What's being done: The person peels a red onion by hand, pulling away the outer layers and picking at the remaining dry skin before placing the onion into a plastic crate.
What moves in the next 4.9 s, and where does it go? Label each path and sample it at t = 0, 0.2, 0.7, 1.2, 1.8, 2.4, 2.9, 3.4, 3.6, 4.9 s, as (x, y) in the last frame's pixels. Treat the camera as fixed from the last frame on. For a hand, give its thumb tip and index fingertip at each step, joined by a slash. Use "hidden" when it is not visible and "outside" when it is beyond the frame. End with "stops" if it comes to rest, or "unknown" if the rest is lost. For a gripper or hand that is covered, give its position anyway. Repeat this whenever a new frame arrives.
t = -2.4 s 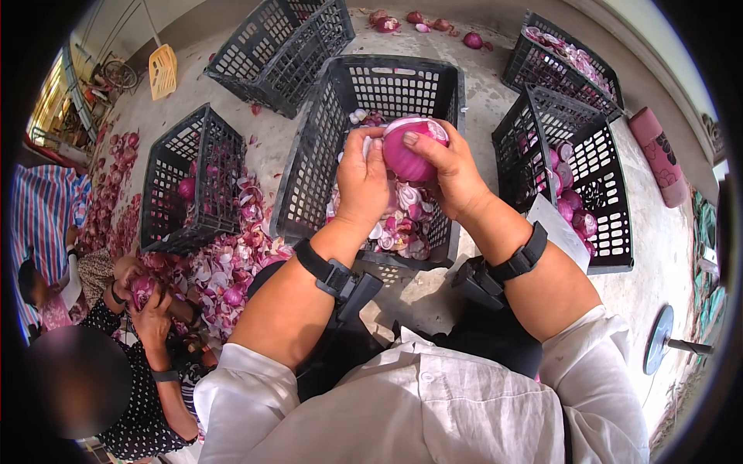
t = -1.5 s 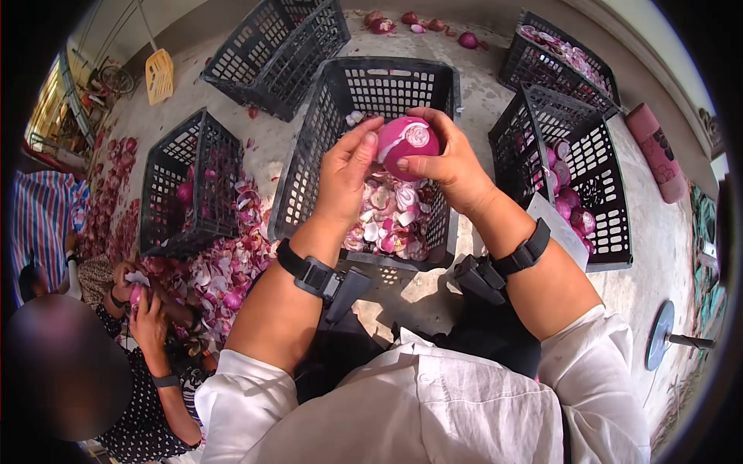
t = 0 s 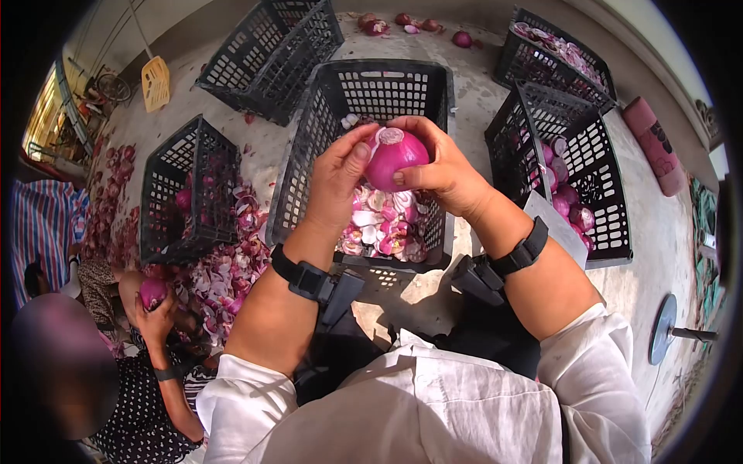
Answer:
peeled red onion: (396, 160) (392, 159) (393, 167) (405, 148) (376, 158) (363, 166) (364, 167) (382, 164) (378, 165) (377, 175)
left hand: (368, 143)/(373, 127) (387, 157)/(377, 130) (362, 140)/(369, 139) (366, 141)/(378, 134) (345, 135)/(372, 134) (306, 139)/(382, 139) (319, 142)/(355, 133) (404, 168)/(365, 131) (402, 170)/(363, 134) (342, 142)/(355, 135)
right hand: (396, 176)/(389, 124) (387, 184)/(385, 128) (380, 194)/(381, 140) (419, 125)/(398, 118) (413, 136)/(390, 114) (378, 200)/(376, 128) (374, 200)/(377, 135) (381, 197)/(386, 135) (379, 199)/(379, 136) (382, 207)/(376, 138)

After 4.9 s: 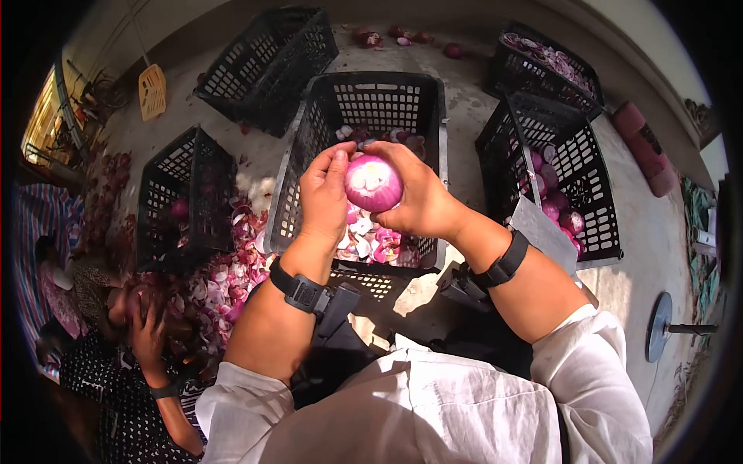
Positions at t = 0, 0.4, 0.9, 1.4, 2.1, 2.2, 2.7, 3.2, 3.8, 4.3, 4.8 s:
peeled red onion: (374, 182) (495, 109) hidden hidden hidden hidden hidden hidden hidden hidden hidden
red onion with a damaged end: (386, 238) (386, 238) (386, 238) (386, 238) (386, 238) (386, 238) (363, 215) (347, 200) (279, 153) (462, 123) (384, 89)
left hand: (341, 151)/(352, 145) (335, 157)/(349, 155) (376, 161)/(418, 174) (313, 172)/(378, 150) (257, 157)/(296, 137) (255, 157)/(292, 141) (210, 187)/(238, 166) (224, 168)/(246, 153) (300, 154)/(325, 142) (329, 159)/(329, 143) (335, 161)/(315, 132)
right hand: (378, 212)/(373, 147) (508, 99)/(491, 100) (380, 230)/(366, 220) (317, 273)/(308, 191) (378, 187)/(380, 171) (372, 192)/(376, 177) (400, 230)/(401, 222) (378, 214)/(372, 197) (358, 172)/(344, 141) (350, 182)/(358, 133) (350, 164)/(354, 141)

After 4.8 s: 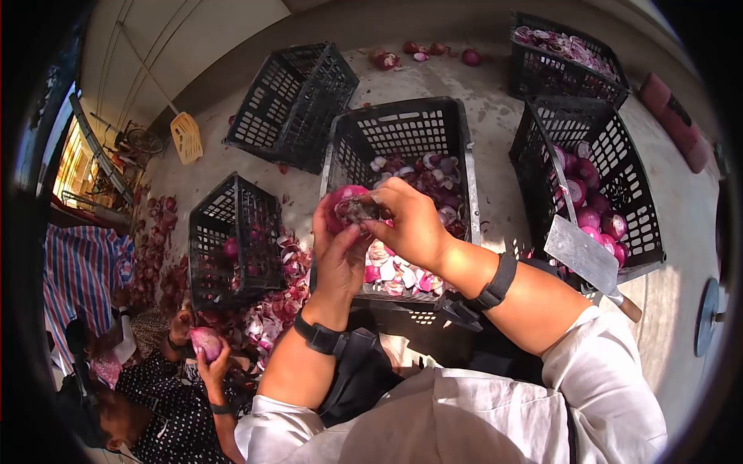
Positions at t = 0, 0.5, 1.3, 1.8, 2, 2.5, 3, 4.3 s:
red onion with a damaged end: (351, 211) (336, 221) (347, 223) (350, 227) (349, 226) (346, 226) (343, 229) (355, 237)
left hand: (354, 225)/(334, 194) (335, 226)/(318, 195) (321, 219)/(328, 200) (330, 226)/(333, 204) (333, 227)/(330, 205) (335, 227)/(327, 206) (307, 222)/(331, 207) (364, 245)/(349, 211)
right hand: (370, 225)/(371, 201) (366, 219)/(366, 210) (371, 220)/(372, 210) (370, 239)/(374, 228) (369, 245)/(371, 231) (363, 246)/(369, 231) (389, 211)/(385, 202) (375, 229)/(379, 213)

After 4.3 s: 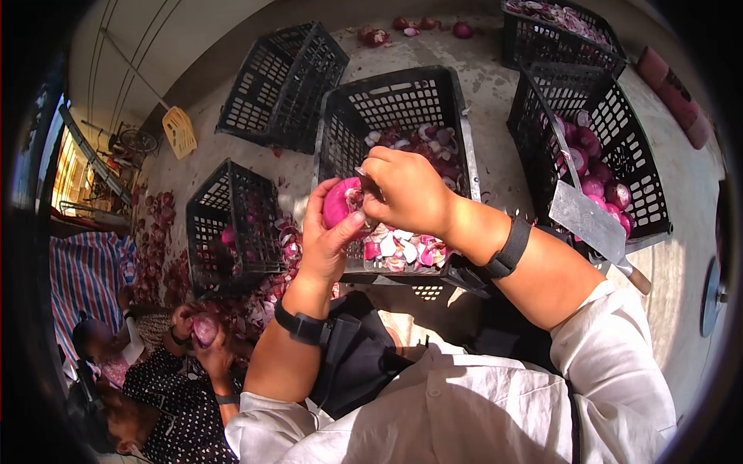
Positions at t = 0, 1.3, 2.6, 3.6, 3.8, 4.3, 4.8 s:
left hand: (357, 213)/(340, 180) (350, 212)/(326, 174) (361, 218)/(325, 172) (302, 189)/(329, 172) (313, 190)/(334, 175) (319, 191)/(334, 177) (316, 187)/(341, 178)
right hand: (368, 195)/(371, 178) (357, 187)/(362, 176) (381, 164)/(386, 159) (357, 208)/(358, 190) (360, 207)/(361, 192) stops

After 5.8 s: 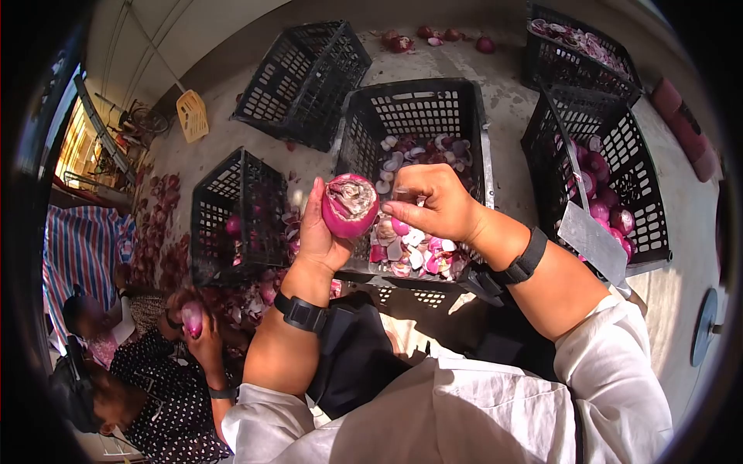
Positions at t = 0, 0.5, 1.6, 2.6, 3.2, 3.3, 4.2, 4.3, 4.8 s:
red onion with a damaged end: (349, 205) (363, 215) (359, 208) (361, 204) (357, 199) stops
left hand: (311, 179)/(349, 178) (335, 186)/(363, 182) (327, 179)/(362, 181) (336, 187)/(359, 178) stops
right hand: (392, 210)/(405, 203) (386, 217)/(381, 199) (387, 227)/(385, 205) (376, 220)/(379, 208) (390, 207)/(383, 192) (389, 206)/(381, 191) (389, 216)/(383, 195) (389, 219)/(378, 194) (383, 212)/(375, 201)

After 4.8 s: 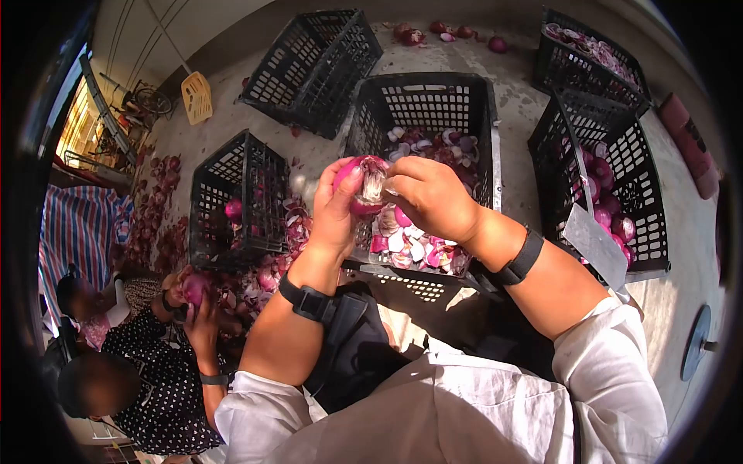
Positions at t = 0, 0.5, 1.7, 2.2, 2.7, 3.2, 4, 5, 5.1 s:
red onion with a damaged end: (363, 186) (343, 172) (351, 175) (359, 180) (366, 182) (357, 178) (364, 184) stops
left hand: (352, 170)/(355, 160) (315, 161)/(330, 156) (321, 160)/(345, 159) (344, 168)/(346, 159) (362, 172)/(354, 158) (322, 164)/(354, 159) (355, 172)/(354, 157) (338, 165)/(361, 162) (338, 165)/(362, 162)
right hand: (395, 199)/(387, 187) (381, 222)/(389, 211) (388, 195)/(392, 182) (380, 200)/(384, 178) (383, 200)/(393, 188) (404, 174)/(405, 161) (389, 211)/(389, 195) (392, 198)/(393, 182) (391, 197)/(393, 180)

